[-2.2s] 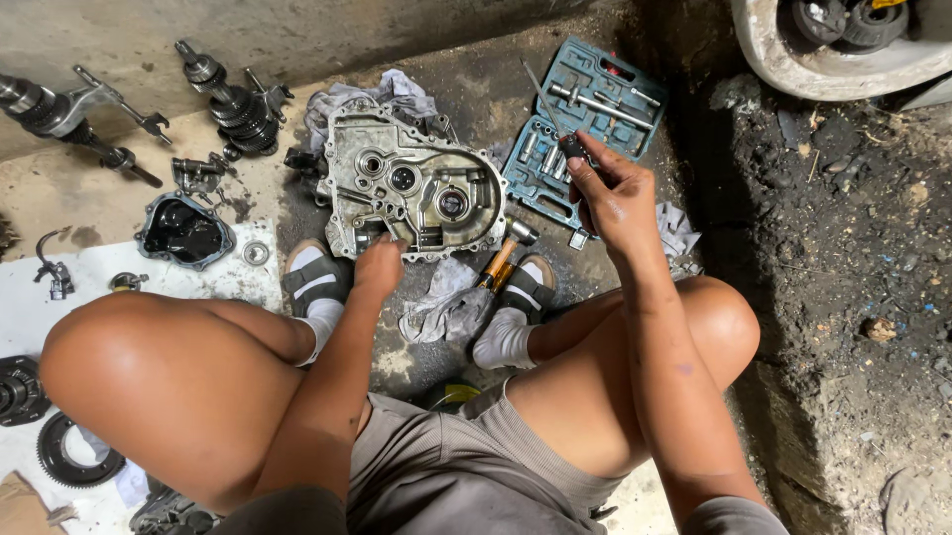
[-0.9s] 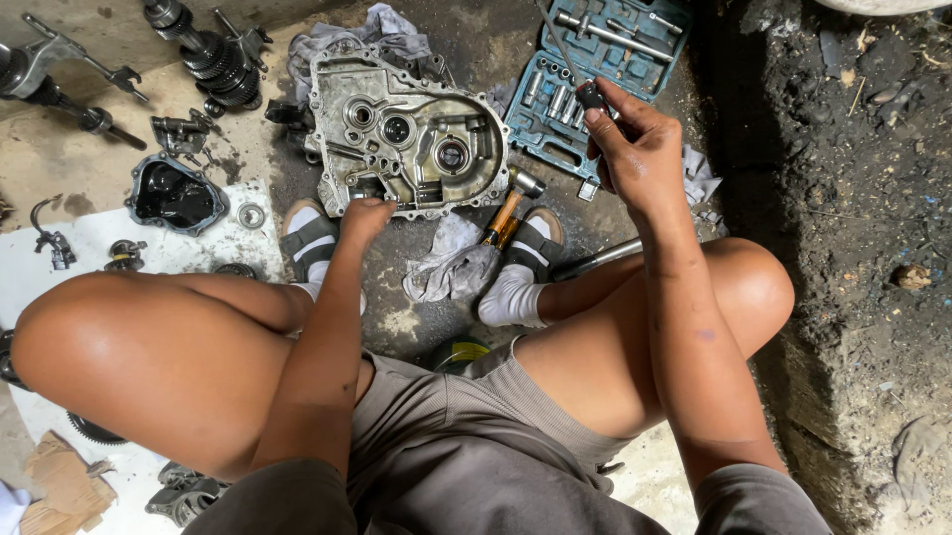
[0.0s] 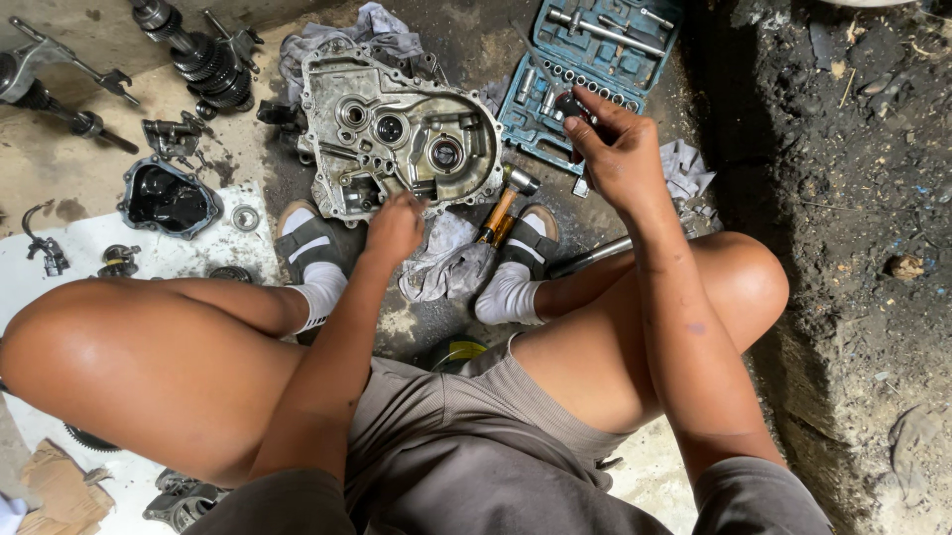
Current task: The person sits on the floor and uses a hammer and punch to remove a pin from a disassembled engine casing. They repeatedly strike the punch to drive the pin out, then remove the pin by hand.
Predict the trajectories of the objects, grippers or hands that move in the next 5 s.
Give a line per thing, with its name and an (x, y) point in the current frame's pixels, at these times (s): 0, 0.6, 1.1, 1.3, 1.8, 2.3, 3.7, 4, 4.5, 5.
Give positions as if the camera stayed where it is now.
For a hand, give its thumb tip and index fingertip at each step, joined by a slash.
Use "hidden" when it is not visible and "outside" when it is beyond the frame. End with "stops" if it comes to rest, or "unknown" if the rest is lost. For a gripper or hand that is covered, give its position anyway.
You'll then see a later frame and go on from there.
screwdriver with black and red handle: (561, 94) (554, 99) (498, 206) (496, 209) (504, 187) (493, 189) stops
left hand: (421, 219)/(428, 203) (426, 231)/(425, 211) (426, 219)/(424, 201) (432, 216)/(431, 201) (437, 218)/(438, 205) (439, 219)/(438, 205) (430, 221)/(438, 208) (426, 223)/(434, 207) (439, 242)/(439, 216) (430, 220)/(429, 202)
right hand: (566, 122)/(573, 89) (559, 127)/(565, 91) (523, 226)/(520, 210) (519, 227)/(510, 206) (538, 196)/(533, 194) (524, 189)/(502, 179) (521, 203)/(513, 189) (522, 198)/(505, 185) (533, 196)/(531, 187) (525, 200)/(524, 191)

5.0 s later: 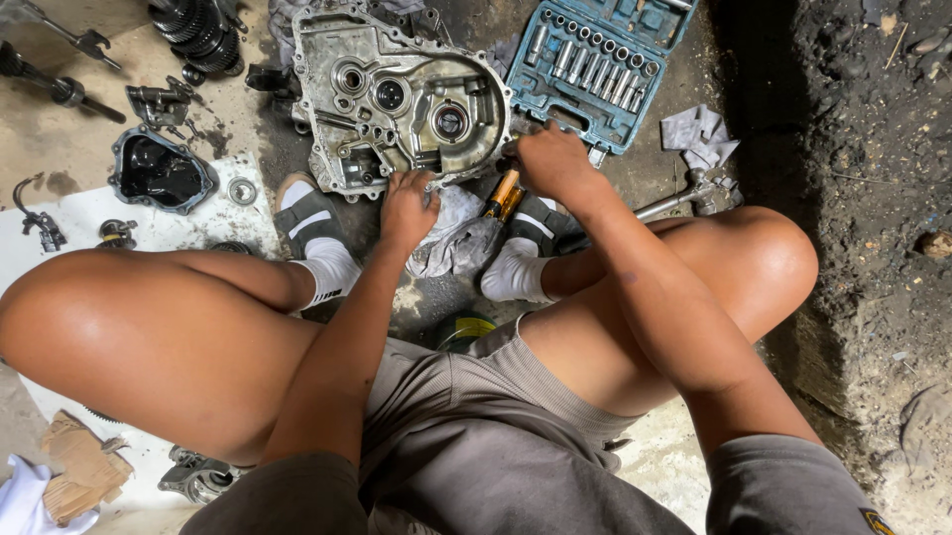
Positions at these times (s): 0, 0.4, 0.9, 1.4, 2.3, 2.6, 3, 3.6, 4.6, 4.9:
screwdriver with black and red handle: (503, 162) (464, 174) (437, 178) (439, 174) (526, 143) (543, 149) (550, 142) (544, 147) (539, 148) (553, 159)
left hand: (435, 192)/(432, 172) (438, 196)/(436, 176) (436, 197)/(436, 183) (437, 195)/(436, 180) (448, 209)/(443, 192) (443, 209)/(442, 177) stops
right hand: (533, 171)/(533, 161) (481, 183)/(472, 158) (461, 201)/(436, 181) (465, 185)/(439, 168) (551, 143)/(543, 123) (577, 148)/(564, 132) (586, 140)/(570, 124) (592, 150)/(561, 128) (580, 148)/(563, 136) (591, 150)/(564, 141)

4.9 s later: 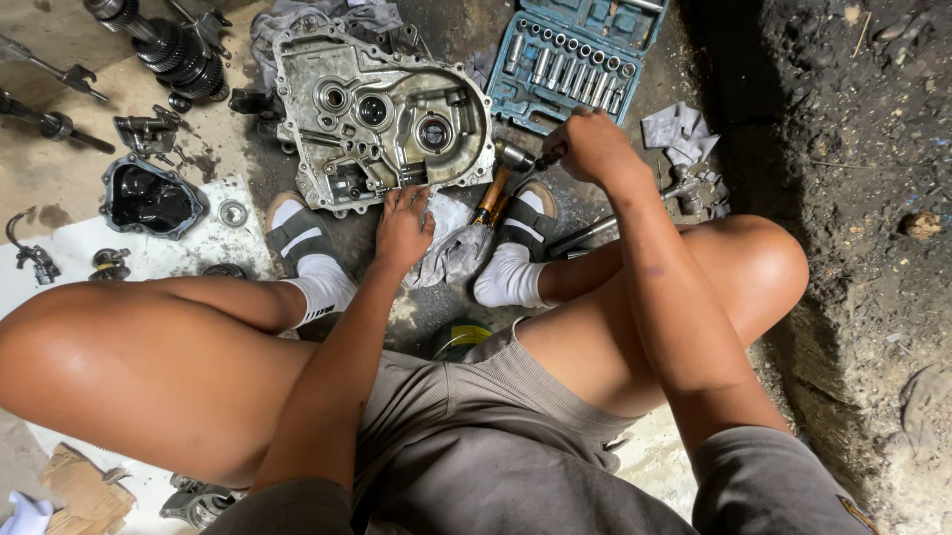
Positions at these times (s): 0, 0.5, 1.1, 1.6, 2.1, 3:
right hand: (575, 153)/(548, 145) (577, 151)/(569, 138) (563, 156)/(555, 141) (567, 163)/(559, 145) (580, 150)/(564, 129) (577, 154)/(559, 135)

